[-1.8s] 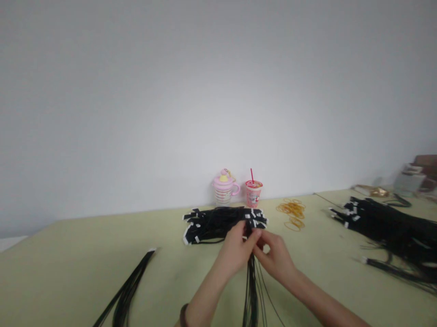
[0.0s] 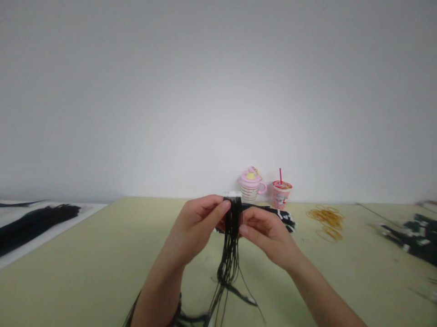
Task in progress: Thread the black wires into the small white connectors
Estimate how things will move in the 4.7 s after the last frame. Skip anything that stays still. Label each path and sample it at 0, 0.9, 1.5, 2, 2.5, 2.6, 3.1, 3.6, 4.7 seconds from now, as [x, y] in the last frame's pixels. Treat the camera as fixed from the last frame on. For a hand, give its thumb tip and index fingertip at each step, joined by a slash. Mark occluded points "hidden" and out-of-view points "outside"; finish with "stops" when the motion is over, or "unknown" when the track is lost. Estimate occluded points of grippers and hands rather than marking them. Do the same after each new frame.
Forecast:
black wire harness with white connectors: [230, 256] [166, 253] [137, 254] [160, 241] [197, 223] [200, 224] [224, 245] [240, 252] [288, 262]
left hand: [232, 204]/[235, 215] [124, 178]/[138, 182] [58, 190]/[70, 191] [78, 188]/[90, 189] unknown
right hand: [238, 233]/[239, 229] [221, 317]/[205, 313] [196, 296]/[187, 282] [238, 305]/[216, 274] [270, 272]/[283, 271] [275, 261]/[291, 267] outside/[286, 299] [273, 264]/[264, 272] [334, 233]/[331, 229]

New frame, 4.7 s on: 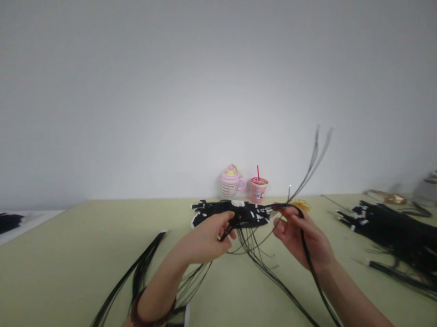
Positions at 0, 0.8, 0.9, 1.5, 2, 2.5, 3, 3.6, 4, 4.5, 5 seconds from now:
black wire harness with white connectors: [256, 245] [252, 248] [251, 250] [267, 271] [259, 274] [267, 271] [275, 268] [269, 269] [269, 272] [267, 275] [263, 282]
left hand: [229, 244]/[242, 227] [243, 217]/[238, 222] [243, 219]/[239, 220] [261, 229]/[268, 249] [250, 238]/[258, 250] [259, 249]/[269, 238] [266, 278]/[274, 224] [260, 245]/[268, 223] [253, 249]/[269, 227] [266, 246]/[266, 216] [264, 229]/[265, 220]
right hand: [291, 216]/[290, 213] [288, 216]/[282, 214] [287, 217]/[284, 215] [278, 228]/[277, 245] [275, 225]/[262, 232] [281, 224]/[280, 242] [284, 216]/[294, 235] [285, 218]/[291, 237] [284, 219]/[289, 238] [277, 226]/[282, 244] [280, 257]/[281, 305]

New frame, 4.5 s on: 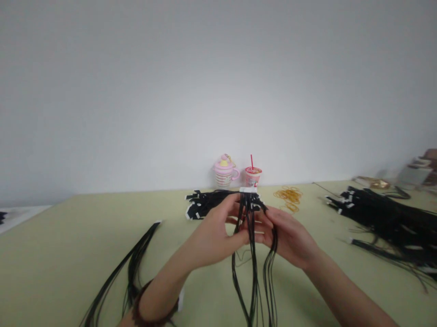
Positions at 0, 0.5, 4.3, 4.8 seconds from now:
black wire harness with white connectors: [253, 257] [248, 263] outside outside
left hand: [254, 231]/[255, 203] [251, 215]/[253, 206] [246, 199]/[282, 217] [232, 189]/[251, 195]
right hand: [264, 211]/[269, 228] [265, 240]/[264, 282] outside unknown

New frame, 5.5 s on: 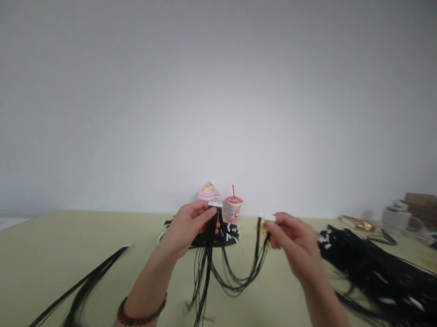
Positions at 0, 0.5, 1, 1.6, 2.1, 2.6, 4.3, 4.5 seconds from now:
black wire harness with white connectors: [222, 265] [211, 244] [209, 249] [219, 246] [219, 252] [222, 255] [256, 243] [238, 250]
left hand: [219, 208]/[219, 215] [220, 208]/[220, 213] [218, 213]/[221, 219] [221, 210]/[226, 218] [226, 217]/[225, 225] [228, 215]/[227, 220] [230, 252]/[256, 233] [238, 242]/[251, 212]
right hand: [266, 222]/[266, 230] [225, 215]/[228, 224] [224, 220]/[227, 229] [232, 216]/[230, 221] [229, 221]/[231, 229] [227, 217]/[226, 228] [258, 197]/[257, 206] [247, 202]/[242, 206]

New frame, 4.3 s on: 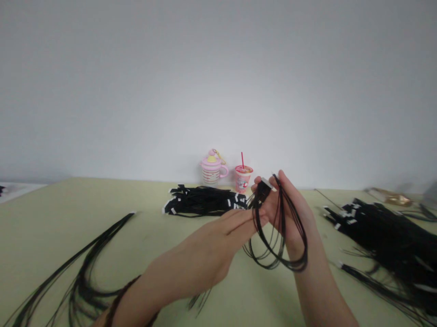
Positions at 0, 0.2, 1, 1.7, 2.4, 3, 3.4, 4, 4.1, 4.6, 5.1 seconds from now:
black wire harness with white connectors: [270, 232] [243, 243] [221, 242] [229, 245] [233, 242] [220, 250] [216, 250] [210, 236] [213, 233] [224, 222] [217, 231]
left hand: [231, 240]/[271, 219] [244, 230]/[266, 193] [233, 205]/[229, 213] [241, 203]/[238, 216] [237, 199]/[233, 214] [234, 196]/[222, 213] [231, 199]/[220, 216] [216, 182]/[213, 197] [215, 181]/[213, 197] [220, 184]/[216, 197] [218, 186]/[209, 200]
right hand: [275, 168]/[273, 181] [258, 174]/[251, 180] [237, 198]/[233, 206] [238, 190]/[239, 208] [233, 198]/[238, 211] [234, 201]/[243, 214] [230, 204]/[237, 219] [217, 215]/[218, 226] [215, 217]/[212, 219] [220, 211]/[226, 224] [220, 215]/[231, 235]

